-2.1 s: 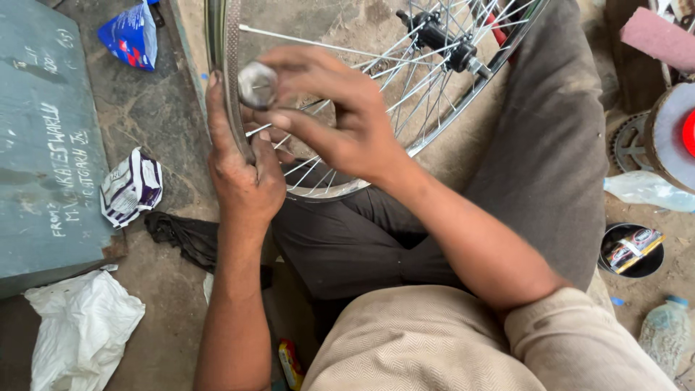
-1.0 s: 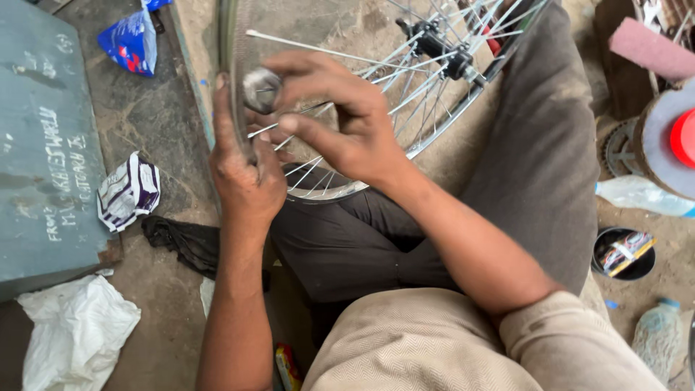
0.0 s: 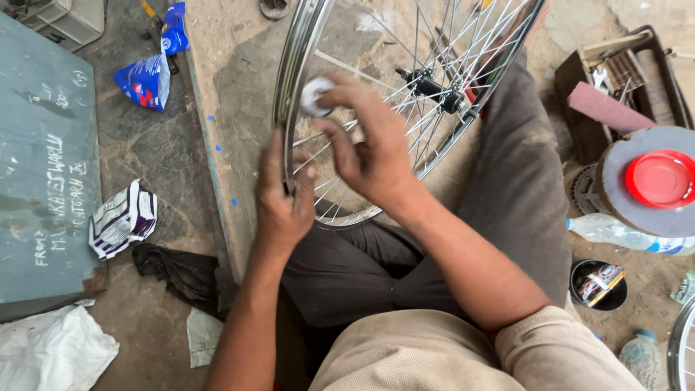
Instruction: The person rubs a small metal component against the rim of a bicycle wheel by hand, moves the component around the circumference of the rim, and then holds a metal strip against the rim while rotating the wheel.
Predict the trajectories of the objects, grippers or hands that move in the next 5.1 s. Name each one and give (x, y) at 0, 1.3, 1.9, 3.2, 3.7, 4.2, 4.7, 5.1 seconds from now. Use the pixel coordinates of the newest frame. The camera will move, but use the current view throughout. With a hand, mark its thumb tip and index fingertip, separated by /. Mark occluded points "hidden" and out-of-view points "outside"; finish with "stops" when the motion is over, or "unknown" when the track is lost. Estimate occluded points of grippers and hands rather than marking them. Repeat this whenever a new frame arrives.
chrome spoked bicycle wheel with black hub: (432, 89) (424, 92) (427, 79) (414, 86) (411, 96) (421, 98) (426, 103) (424, 109)
small round metal spoke wrench: (317, 97) (293, 134) (293, 122) (318, 131) (264, 135) (276, 130) (281, 143) (281, 146)
left hand: (304, 164)/(269, 125) (285, 167)/(262, 131) (288, 159)/(263, 116) (296, 182)/(270, 144) (268, 165)/(244, 117) (271, 162)/(244, 122) (271, 167)/(247, 124) (269, 173)/(252, 125)
right hand: (315, 122)/(324, 98) (291, 162)/(286, 110) (299, 129)/(281, 85) (319, 157)/(329, 123) (274, 139)/(258, 122) (282, 149)/(276, 110) (281, 159)/(269, 124) (280, 157)/(271, 118)

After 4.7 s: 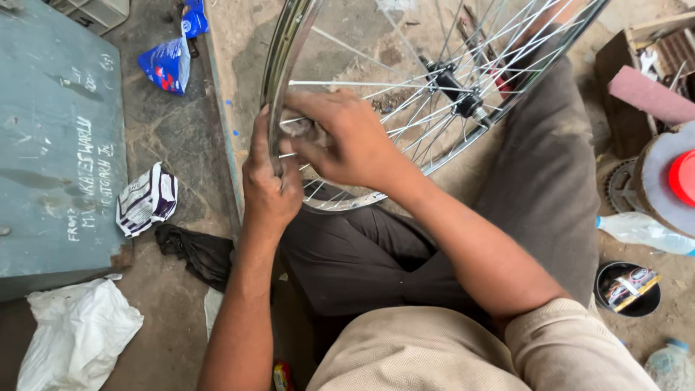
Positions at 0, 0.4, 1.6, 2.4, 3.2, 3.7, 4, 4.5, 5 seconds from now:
small round metal spoke wrench: (298, 126) (297, 129) (294, 127) (299, 139) (290, 166) (289, 162) (296, 167) (298, 160) (299, 161)
left hand: (287, 150)/(263, 105) (285, 157)/(269, 106) (286, 160)/(265, 114) (300, 169)/(276, 136) (303, 178)/(271, 152) (304, 183)/(271, 157) (299, 184)/(266, 160) (303, 182)/(272, 156) (302, 179)/(271, 152)
right hand: (297, 143)/(287, 105) (296, 140)/(288, 99) (300, 147)/(293, 96) (298, 157)/(296, 130) (292, 172)/(282, 151) (306, 186)/(303, 171) (303, 191)/(292, 152) (307, 175)/(296, 135) (306, 166)/(293, 143)

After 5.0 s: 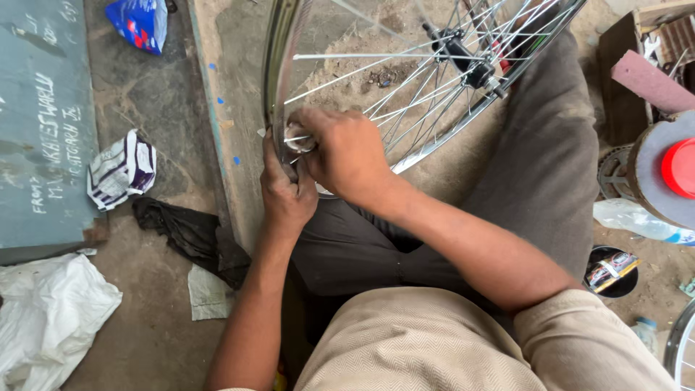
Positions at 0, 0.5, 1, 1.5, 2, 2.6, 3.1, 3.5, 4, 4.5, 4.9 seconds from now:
chrome spoked bicycle wheel with black hub: (460, 59) (454, 58) (462, 50) (462, 62) (469, 87) (486, 61) (397, 110) (372, 102) (403, 79) (461, 68) (484, 66)
small round metal spoke wrench: (300, 138) (294, 139) (297, 126) (301, 83) (297, 96) (326, 131) hidden hidden hidden hidden (319, 127)
left hand: (302, 157)/(269, 127) (299, 161)/(261, 131) (298, 141)/(261, 111) (293, 119)/(256, 73) (224, 137)/(245, 108) (254, 164)/(272, 133) (308, 199)/(316, 157) (313, 188)/(308, 140) (334, 177)/(310, 142) (318, 151)/(304, 123) (290, 151)/(297, 132)
right hand: (307, 144)/(294, 118) (305, 171)/(300, 135) (309, 140)/(290, 89) (310, 82)/(322, 72) (299, 132)/(313, 82) (329, 138)/(322, 114) (358, 170)/(359, 158) (360, 153)/(363, 139) (364, 137)/(362, 120) (325, 112)/(332, 133) (325, 138)/(321, 117)

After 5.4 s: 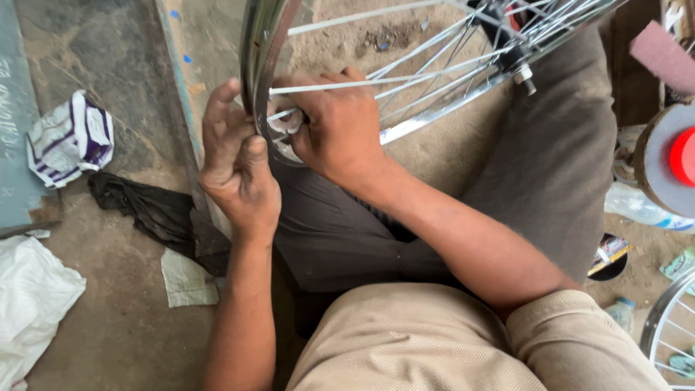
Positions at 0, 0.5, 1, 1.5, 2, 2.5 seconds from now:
chrome spoked bicycle wheel with black hub: (500, 37) (485, 50) (494, 47) (496, 40) (481, 41) (492, 39)
small round metal spoke wrench: (285, 119) (299, 136) (286, 132) (286, 128) (279, 129) (278, 125)
right hand: (296, 116)/(278, 76) (296, 154)/(287, 113) (297, 145)/(284, 125) (295, 155)/(286, 113) (284, 137)/(284, 123) (293, 158)/(281, 123)

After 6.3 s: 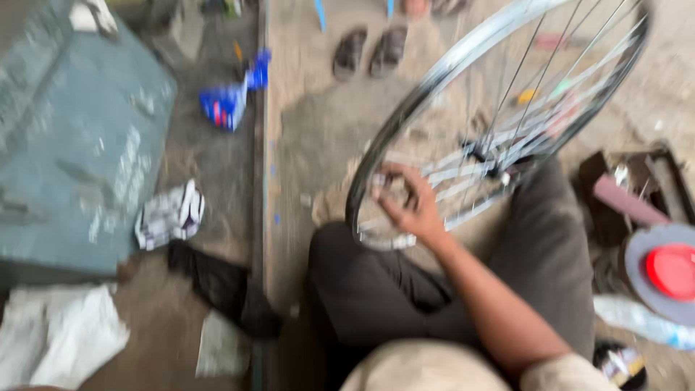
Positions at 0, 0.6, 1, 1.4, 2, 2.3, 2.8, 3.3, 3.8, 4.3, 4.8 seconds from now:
chrome spoked bicycle wheel with black hub: (489, 154) (524, 150) (502, 140) (481, 147) (482, 132) (481, 138) (481, 141) (482, 139) (478, 142) stops
small round metal spoke wrench: (379, 182) (403, 179) (387, 164) (361, 190) (402, 146) (368, 155) (372, 151) (369, 157) (369, 152) (366, 162) (368, 155)
left hand: outside/(253, 369) (327, 189)/(320, 158) (336, 176)/(330, 150) (364, 215)/(340, 180) (365, 166)/(356, 136) (349, 166)/(349, 140) (347, 167)/(349, 146) stops
right hand: (374, 191)/(381, 169) (403, 203)/(406, 177) (393, 166)/(388, 152) (360, 191)/(362, 177) (400, 154)/(414, 122) (369, 145)/(364, 145) (366, 173)/(374, 143) (367, 165)/(367, 135) (371, 174)/(374, 152) (366, 170)/(366, 136) (371, 177)/(374, 149)

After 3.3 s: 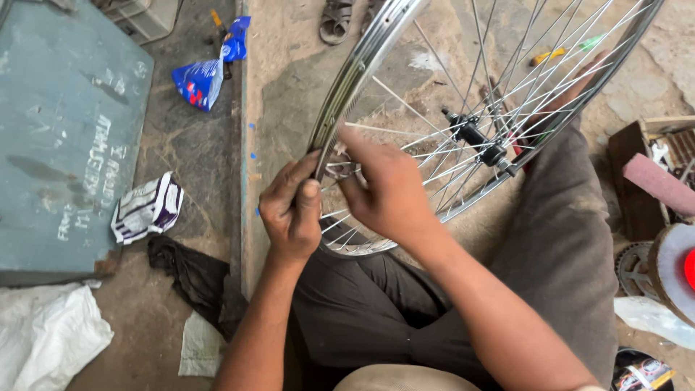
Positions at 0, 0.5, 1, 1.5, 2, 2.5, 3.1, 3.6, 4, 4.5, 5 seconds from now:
small round metal spoke wrench: (340, 168) (333, 168) (339, 172) (335, 170) (339, 164) (331, 165) (323, 155) (329, 166) (324, 167) (325, 174) (324, 166)
left hand: (311, 181)/(313, 154) (308, 184)/(309, 157) (311, 185)/(312, 158) (312, 184)/(313, 158) (317, 194)/(306, 162) (322, 196)/(303, 156) (319, 192)/(297, 149) (319, 192)/(302, 153) (318, 191)/(300, 153) (317, 197)/(300, 158) (315, 200)/(296, 157)
right hand: (339, 177)/(334, 143) (339, 193)/(338, 169) (341, 182)/(336, 142) (341, 194)/(341, 163) (336, 190)/(346, 163) (345, 169)/(338, 141) (323, 170)/(325, 132) (333, 174)/(325, 146) (325, 181)/(318, 152) (324, 184)/(321, 156) (325, 192)/(322, 147)

